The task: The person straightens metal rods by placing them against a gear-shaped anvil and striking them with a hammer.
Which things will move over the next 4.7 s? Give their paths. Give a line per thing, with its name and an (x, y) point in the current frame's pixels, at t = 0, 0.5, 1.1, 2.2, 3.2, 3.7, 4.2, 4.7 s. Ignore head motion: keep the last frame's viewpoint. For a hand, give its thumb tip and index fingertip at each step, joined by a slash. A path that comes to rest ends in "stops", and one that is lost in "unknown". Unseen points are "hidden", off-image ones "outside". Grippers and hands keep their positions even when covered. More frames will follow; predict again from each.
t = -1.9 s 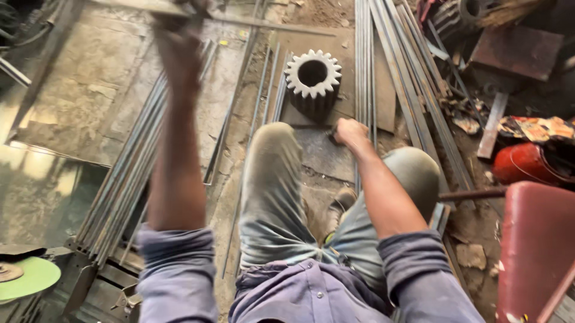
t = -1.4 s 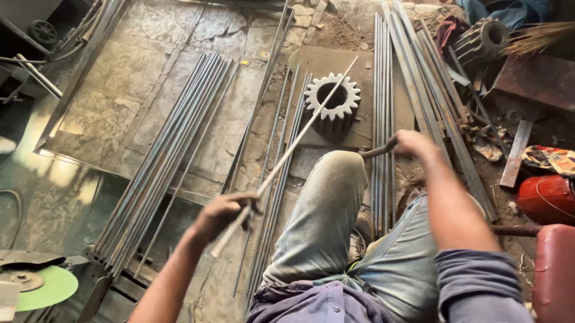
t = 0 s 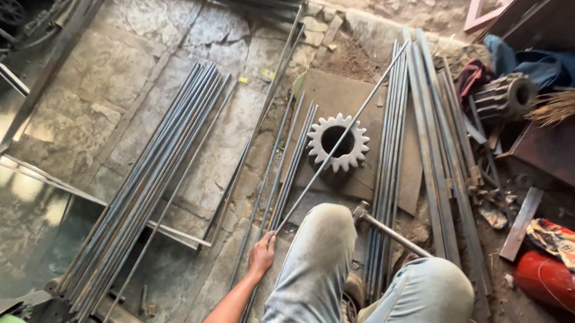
long thin metal rod: (340, 142) (339, 136) (338, 152) (332, 154) (408, 154) (402, 155) stops
metal-handled hammer: (388, 231) (388, 231) (388, 231) (378, 219) (370, 219) hidden hidden hidden
left hand: (273, 236)/(273, 230) (277, 236)/(275, 232) (283, 237)/(282, 238) (287, 232)/(294, 244) (420, 205)/(435, 227) (409, 201)/(429, 222) stops
right hand: (432, 216)/(434, 219) (463, 249)/(456, 248) (558, 234)/(536, 206) (408, 239)/(409, 231) (402, 206)/(410, 207) (388, 210)/(407, 196) (386, 212)/(403, 195) (388, 212)/(403, 199)

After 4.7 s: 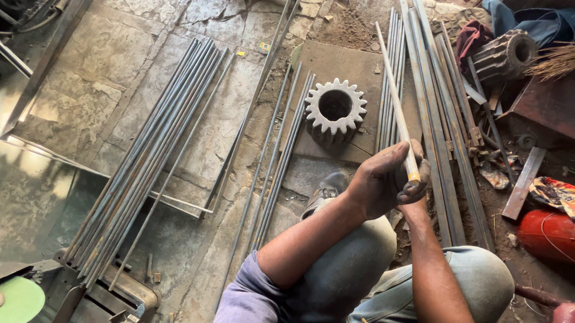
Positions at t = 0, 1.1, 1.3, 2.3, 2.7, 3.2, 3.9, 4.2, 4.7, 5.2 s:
long thin metal rod: (395, 99) (356, 118) (335, 129) (321, 154) (311, 178) (308, 176) (350, 115) (370, 84) (368, 92) (323, 130)
metal-handled hammer: hidden (373, 190) (372, 190) (372, 115) (375, 105) (361, 138) (353, 142) (352, 141) (349, 145) (356, 146)
left hand: (402, 144)/(419, 161) (344, 153)/(359, 166) (309, 194)/(313, 201) (269, 258)/(270, 266) (253, 296)/(255, 304) (249, 306)/(250, 314) (348, 145)/(358, 157) (376, 104)/(391, 121) (373, 115)/(391, 119) (308, 193)/(310, 207)
right hand: (386, 175)/(400, 163) (381, 191)/(394, 183) (375, 201)/(385, 188) (367, 138)/(364, 141) (375, 127)/(369, 135) (367, 160)/(371, 167) (363, 173)/(363, 181) (362, 178)/(362, 186) (364, 174)/(365, 188) (367, 173)/(367, 191)

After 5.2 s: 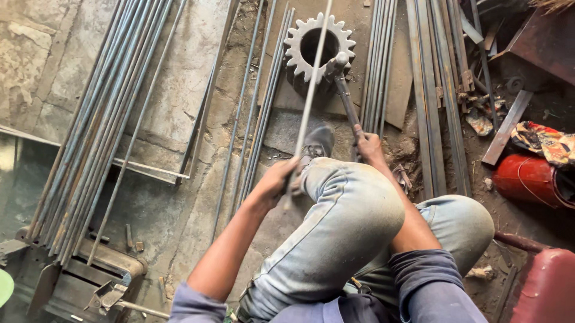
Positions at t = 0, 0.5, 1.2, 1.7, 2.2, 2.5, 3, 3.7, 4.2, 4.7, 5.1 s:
long thin metal rod: (314, 81) (320, 79) (321, 76) (395, 56) (414, 45) (336, 72) (317, 95) (296, 113) (308, 68) (376, 48) (403, 59)
metal-handled hammer: (346, 94) (383, 51) (356, 95) (355, 80) (348, 77) (354, 90) (393, 38) (347, 87) (349, 90) (355, 103) (347, 69)
left hand: (298, 157)/(300, 171) (297, 145)/(301, 152) (290, 165)/(293, 171) (391, 75)/(409, 89) (407, 55)/(431, 71) (326, 107)/(327, 125) (260, 216)/(263, 223) (242, 236)/(245, 239) (276, 172)/(277, 173) (357, 110)/(376, 104) (392, 130)/(408, 105)
right hand: (358, 126)/(356, 144) (382, 100)/(372, 112) (360, 124)/(362, 138) (354, 129)/(356, 130) (353, 127)/(354, 138) (361, 124)/(358, 143) (395, 95)/(381, 112) (349, 125)/(359, 124) (355, 136)/(367, 132) (353, 133)/(365, 129) (354, 125)/(359, 123)

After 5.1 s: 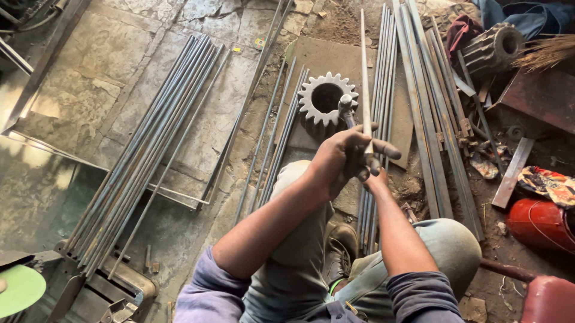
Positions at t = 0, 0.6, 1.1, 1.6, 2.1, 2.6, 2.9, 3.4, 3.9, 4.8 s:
long thin metal rod: (366, 90) (371, 90) (381, 92) (379, 90) (376, 88) stops
left hand: (362, 137)/(378, 124) (360, 141)/(377, 127) (380, 147)/(392, 140) (380, 147)/(392, 143) (381, 145)/(394, 136) (382, 147)/(394, 138) (380, 147)/(392, 136) stops
right hand: (358, 167)/(364, 166) (354, 173)/(363, 165) (358, 169)/(361, 166) (352, 164)/(354, 154) (379, 165)/(381, 155) (375, 167)/(382, 159) (382, 166)/(390, 161) (379, 166)/(387, 161) stops

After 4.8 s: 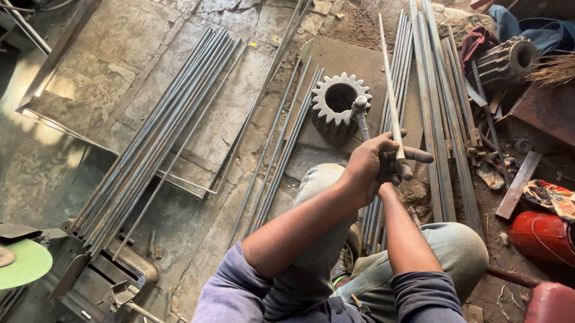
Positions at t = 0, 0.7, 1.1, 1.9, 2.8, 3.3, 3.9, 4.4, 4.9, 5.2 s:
long thin metal rod: (390, 87) (396, 75) (400, 64) (348, 92) (335, 114) (329, 110) (384, 67) (381, 72) (327, 138) (321, 154)
metal-handled hammer: (363, 127) (363, 127) (357, 124) (357, 131) (369, 102) (364, 135) (352, 129) (354, 128) (381, 117) (390, 95)
left hand: (391, 145)/(403, 131) (405, 136)/(423, 129) (407, 101)/(427, 120) (336, 132)/(351, 140) (296, 195)/(297, 203) (296, 185)/(298, 193) (386, 83)/(403, 91) (377, 87)/(397, 96) (301, 191)/(305, 196) (286, 217)/(291, 222)
right hand: (386, 166)/(394, 159) (415, 174)/(415, 157) (407, 177)/(404, 164) (352, 171)/(359, 165) (368, 136)/(366, 145) (363, 170)/(372, 169) (354, 166)/(362, 167) (355, 164)/(361, 167) (370, 149)/(372, 157) (386, 131)/(378, 142)

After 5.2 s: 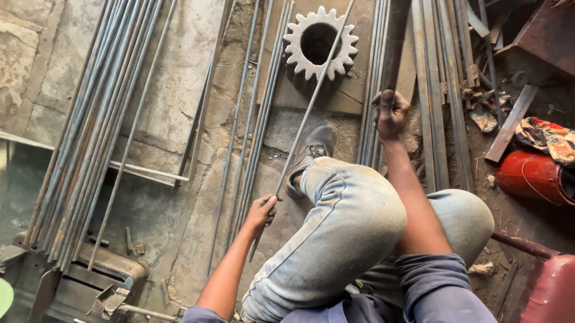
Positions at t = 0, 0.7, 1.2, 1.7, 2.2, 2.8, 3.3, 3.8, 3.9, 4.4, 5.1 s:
long thin metal rod: (305, 118) (308, 97) (408, 60) (428, 50) (328, 63) (283, 131) (260, 165) (257, 177) (250, 177) (246, 138) (258, 133)
metal-handled hammer: (394, 45) (357, 88) (348, 80) (347, 81) (356, 90) (382, 52) (379, 46) (355, 84) (354, 83) (351, 92) (354, 93)
left hand: (275, 197)/(280, 201) (298, 149)/(302, 153) (411, 94)/(438, 86) (429, 61)/(462, 74) (322, 102)/(326, 110) (237, 217)/(235, 215) (217, 244)/(216, 243) (217, 253)/(214, 251) (219, 248)/(216, 247) (227, 217)/(221, 210) (242, 214)/(237, 209)
right hand: (388, 97)/(375, 107) (354, 134)/(364, 132) (352, 136)/(358, 135) (353, 136)/(359, 136) (351, 134)/(358, 136) (381, 93)/(371, 105) (375, 86)/(370, 100) (351, 126)/(360, 127) (350, 130)/(359, 129) (351, 137)/(363, 131) (354, 139)/(369, 116)

